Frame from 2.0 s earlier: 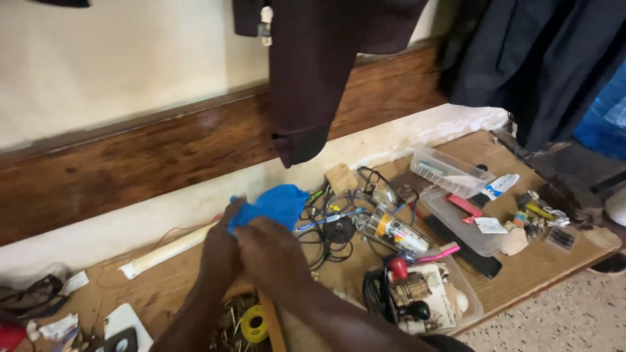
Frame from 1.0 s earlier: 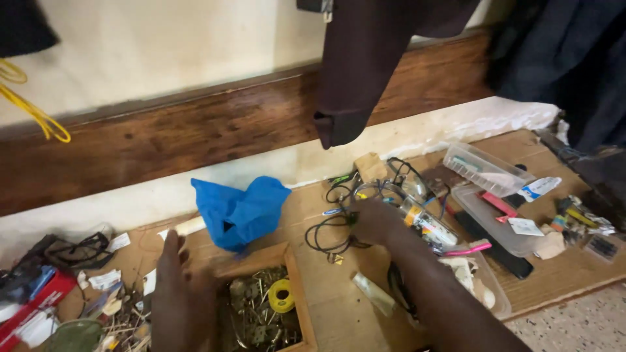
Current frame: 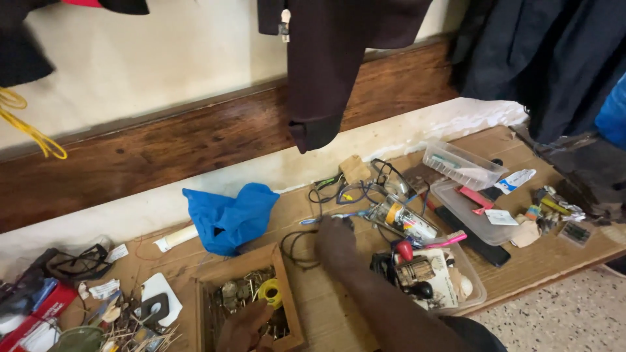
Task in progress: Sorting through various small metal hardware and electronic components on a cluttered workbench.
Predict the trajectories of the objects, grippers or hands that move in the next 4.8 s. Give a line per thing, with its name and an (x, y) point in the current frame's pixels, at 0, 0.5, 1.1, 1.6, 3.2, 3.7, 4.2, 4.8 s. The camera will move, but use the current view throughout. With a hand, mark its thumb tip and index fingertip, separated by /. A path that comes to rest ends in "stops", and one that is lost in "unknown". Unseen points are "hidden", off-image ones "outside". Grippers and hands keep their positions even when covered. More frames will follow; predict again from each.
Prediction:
thin black cable: (301, 248) (333, 238) (352, 171) (309, 199) stops
clear drinking glass: (405, 220) (405, 220) (405, 220) (405, 220) (316, 254) (307, 253) stops
orange tape roll: (393, 212) (393, 212) (393, 212) (393, 212) (316, 251) (307, 246) stops
small yellow connector: (335, 285) (335, 285) (335, 285) (335, 285) (335, 285) (335, 285) (385, 264) (451, 237)
left hand: (260, 321)/(261, 304) (276, 341)/(268, 308) (285, 340)/(290, 326) (339, 326)/(331, 329) unknown
right hand: (324, 235)/(325, 228) (338, 212)/(341, 218) (369, 173)/(372, 170) (363, 177)/(361, 170) (309, 286)/(324, 223) (342, 292)/(330, 274) (325, 302)/(322, 294) (453, 243)/(450, 231)

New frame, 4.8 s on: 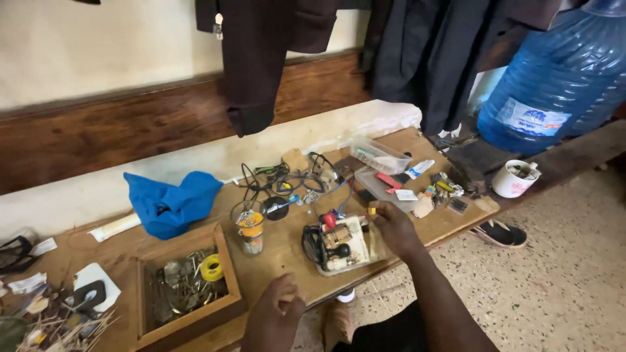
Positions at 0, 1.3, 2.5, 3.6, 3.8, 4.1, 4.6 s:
clear plastic tub of stamps and cords: (342, 244) (364, 230) (376, 231) stops
handful of silver metal fittings: (308, 198) (308, 198) hidden (302, 239) (297, 227) (223, 240) hidden
left hand: (301, 290)/(293, 276) (314, 285)/(310, 268) (306, 292)/(298, 293) (288, 304)/(294, 294) (280, 324)/(292, 316) outside/(242, 348) (229, 344)/(239, 330)
right hand: (373, 215)/(370, 206) (379, 201)/(378, 197) (294, 199)/(297, 194) (298, 210)/(300, 222) (286, 203)/(292, 217) (211, 207)/(212, 228) (213, 205)/(208, 212)

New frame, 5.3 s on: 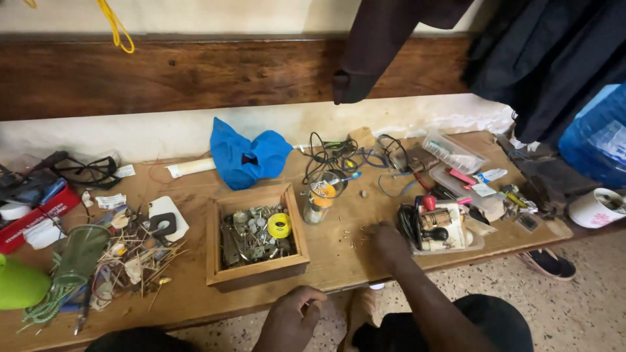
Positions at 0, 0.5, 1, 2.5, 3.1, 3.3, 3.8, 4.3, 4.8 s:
clear drinking glass: (319, 201) (319, 201) (319, 201) (319, 201) (319, 201) (319, 201) (319, 201) (319, 201) (250, 233)
orange tape roll: (323, 194) (323, 194) (323, 194) (323, 194) (323, 194) (323, 194) (323, 194) (323, 194) (267, 225)
bunch of small screws: (348, 233) (348, 233) (348, 233) (336, 306) hidden hidden hidden hidden hidden
left hand: (316, 303)/(323, 299) (322, 316)/(330, 310) (326, 296)/(347, 308) (331, 287)/(340, 273) (346, 304)/(348, 313) (349, 300)/(348, 308) (257, 226)/(263, 230) (259, 274)/(264, 246) (189, 245)/(209, 212)
right hand: (376, 246)/(365, 236) (344, 238)/(334, 215) (363, 232)/(355, 220) (346, 276)/(336, 276) (359, 213)/(362, 193) (357, 217)/(354, 205) (298, 229)/(288, 210) (307, 201)/(325, 165) (263, 220)/(281, 191)

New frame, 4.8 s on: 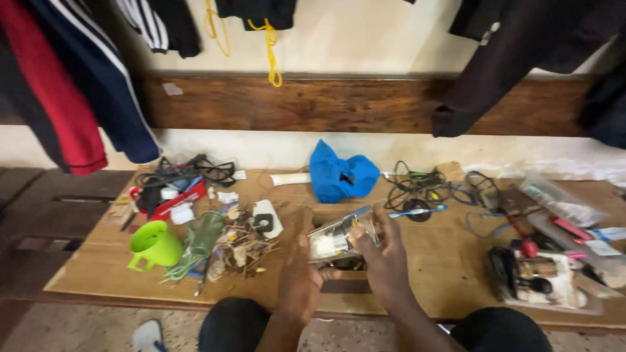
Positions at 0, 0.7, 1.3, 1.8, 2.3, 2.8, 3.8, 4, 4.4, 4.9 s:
clear drinking glass: (342, 240) (331, 228) (302, 219) (309, 227) (309, 229) (310, 233) (318, 222) (318, 222) (310, 221) (310, 224)
orange tape roll: (360, 235) (358, 235) (317, 213) (321, 228) (343, 218) (356, 228) hidden hidden (342, 233) (342, 233)
crumpled white wad: hidden hidden hidden hidden (319, 230) (315, 232) (361, 232) (363, 229) (366, 229) (364, 218)
cream-white cloth wad: (324, 246) (324, 228) (288, 226) (293, 229) (293, 230) (291, 231) (314, 221) (315, 222) (308, 220) (308, 223)
left hand: (302, 236)/(313, 214) (311, 219)/(302, 200) (270, 218)/(283, 213) (276, 219)/(295, 212) (277, 220)/(302, 211) (277, 219)/(299, 212) (282, 213)/(288, 204) (287, 219)/(289, 203) (271, 213)/(285, 203) (270, 214)/(284, 206)
right hand: (363, 227)/(376, 206) (364, 219)/(351, 217) (371, 206)/(347, 211) (344, 231)/(327, 219) (341, 234)/(332, 220) (353, 239)/(356, 227) (366, 212)/(356, 215) (375, 203)/(359, 212) (361, 225)/(355, 211) (348, 213)/(345, 209)

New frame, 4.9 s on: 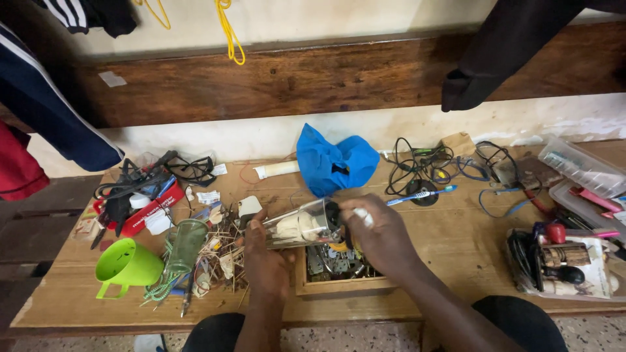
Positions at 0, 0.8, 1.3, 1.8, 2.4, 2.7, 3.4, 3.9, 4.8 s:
clear drinking glass: (301, 225) (300, 226) (297, 224) (294, 224) (293, 226) (293, 226) (294, 233) (307, 237) (293, 249)
coiled black strap: (335, 217) (356, 206) (372, 214) (382, 214) (419, 205) (436, 203) (325, 266) stops
crumpled white wad: (363, 217) (376, 213) (388, 213) (401, 224) (441, 216) (465, 222) (383, 241) (346, 239) (372, 231)
cream-white cloth wad: (297, 227) (294, 228) (292, 226) (288, 226) (287, 227) (288, 227) (288, 232) (295, 239) (280, 245)
left hand: (251, 223)/(269, 208) (251, 221)/(266, 208) (248, 224)/(264, 209) (243, 222)/(262, 209) (243, 224)/(259, 211) (244, 222)/(261, 208) (247, 221)/(252, 209) (261, 222)/(270, 211) (253, 225)/(273, 217)
right hand: (344, 215)/(339, 207) (361, 210)/(359, 206) (376, 198)/(372, 203) (389, 205)/(376, 201) (431, 198)/(416, 189) (454, 206)/(436, 200) (373, 236)/(357, 224) (317, 245)/(313, 232) (382, 193)/(343, 211)

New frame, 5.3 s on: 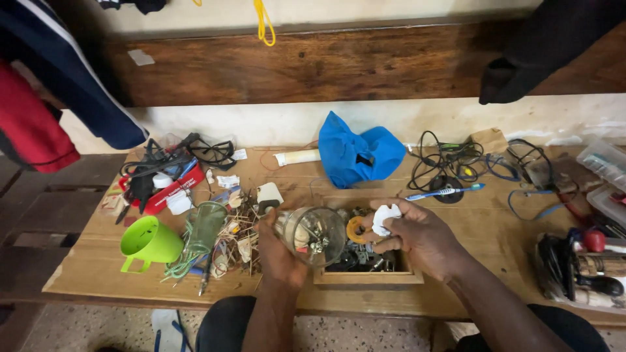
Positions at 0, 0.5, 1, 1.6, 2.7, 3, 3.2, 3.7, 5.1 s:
clear drinking glass: (312, 235) (306, 235) (314, 231) (338, 225) (467, 250) (465, 242) (457, 233) (377, 265) (325, 308)
crumpled white wad: (384, 218) (394, 227) (386, 242) hidden hidden hidden hidden hidden hidden
cream-white cloth wad: (296, 231) (292, 230) (296, 227) (323, 223) (453, 253) (456, 248) (454, 239) (456, 222) (507, 212)
bunch of small metal studs: (318, 244) (315, 243) (328, 241) (360, 230) (446, 255) (468, 262) (468, 262) (468, 262) (466, 257)
left hand: (273, 209)/(291, 203) (265, 214)/(285, 206) (267, 213)/(287, 206) (293, 209)/(299, 194) (467, 234)/(453, 211) (451, 218)/(439, 198) (435, 210)/(422, 189) (331, 261)/(324, 245) (284, 276)/(309, 266)
right hand: (386, 219)/(371, 207) (372, 221)/(362, 225) (381, 219)/(361, 213) (375, 214)/(359, 224) (489, 237)/(472, 234) (500, 240)/(478, 231) (515, 238)/(501, 230) (469, 239)/(459, 218) (477, 251)/(478, 242)

